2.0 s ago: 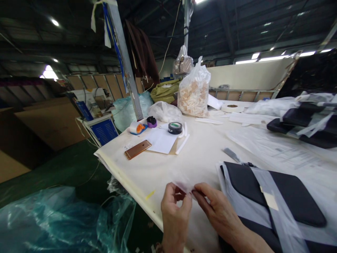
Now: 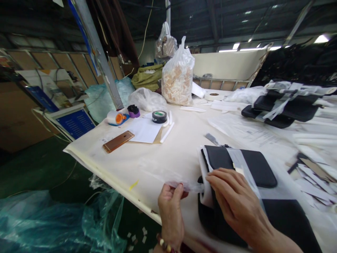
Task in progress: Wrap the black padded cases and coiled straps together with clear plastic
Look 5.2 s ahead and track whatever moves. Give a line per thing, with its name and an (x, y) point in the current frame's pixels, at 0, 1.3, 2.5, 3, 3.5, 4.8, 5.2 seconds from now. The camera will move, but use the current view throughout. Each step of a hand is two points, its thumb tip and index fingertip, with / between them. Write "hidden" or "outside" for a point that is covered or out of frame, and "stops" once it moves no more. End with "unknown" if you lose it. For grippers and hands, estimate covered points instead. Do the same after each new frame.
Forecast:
black padded case bundle: (245, 191) (284, 208) (277, 196) (274, 195) (271, 193) (257, 193) (250, 193)
long clear plastic strip: (179, 185) (250, 200) (243, 196) (240, 194) (238, 193) (225, 191) (222, 194)
small translucent plastic piece: hidden outside outside outside outside (265, 202) (262, 203)
left hand: (182, 183)/(182, 185) (229, 193)/(234, 204) (269, 224)/(274, 205) unknown
right hand: (215, 187)/(205, 181) (264, 236)/(258, 228) outside/(336, 245) outside outside (297, 226)/(270, 203) (273, 200)/(278, 211)

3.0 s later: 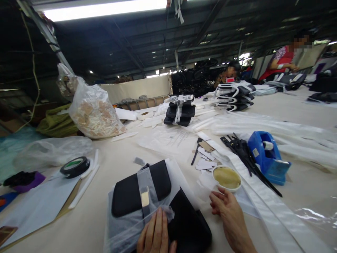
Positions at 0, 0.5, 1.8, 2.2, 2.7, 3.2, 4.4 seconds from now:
black padded case bundle: (153, 212) (152, 212) (154, 214) (156, 214) (163, 214) (168, 211) (164, 211)
long clear plastic strip: (143, 225) (142, 224) (136, 229) (138, 233) (144, 236) (147, 237) (143, 229)
small translucent plastic piece: (207, 184) (229, 182) (159, 219) (155, 222) (146, 236) (138, 240) (145, 232)
right hand: (211, 192)/(215, 189) (219, 177)/(214, 175) (178, 224)/(163, 215) (162, 211)/(166, 220) (150, 224)/(160, 234) (147, 222)/(154, 236) (146, 222)/(151, 230)

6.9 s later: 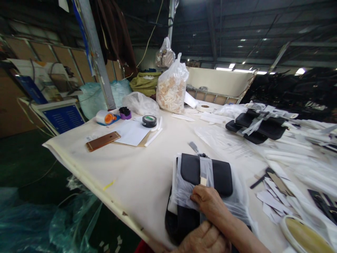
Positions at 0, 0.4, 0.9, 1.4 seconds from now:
left hand: (224, 247)/(231, 243) (223, 240)/(222, 218) (226, 246)/(218, 217) (222, 239)/(212, 210)

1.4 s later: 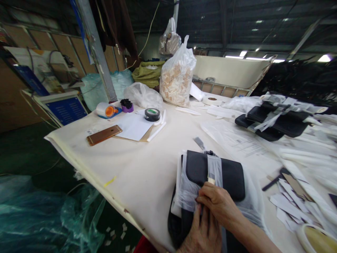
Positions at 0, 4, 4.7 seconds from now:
left hand: (231, 247)/(220, 215) (219, 230)/(220, 215) (218, 230)/(222, 215)
right hand: (198, 196)/(202, 205) (209, 215)/(206, 223) (194, 202)/(200, 213)

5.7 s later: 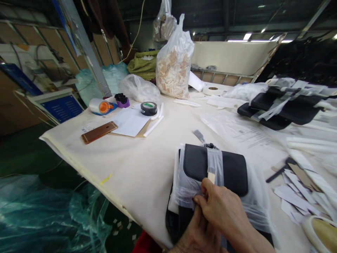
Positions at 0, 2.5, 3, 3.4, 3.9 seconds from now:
long clear plastic strip: (192, 193) hidden (199, 201) (197, 196) (193, 191)
piece of clear tape: hidden hidden outside (281, 241) (191, 195)

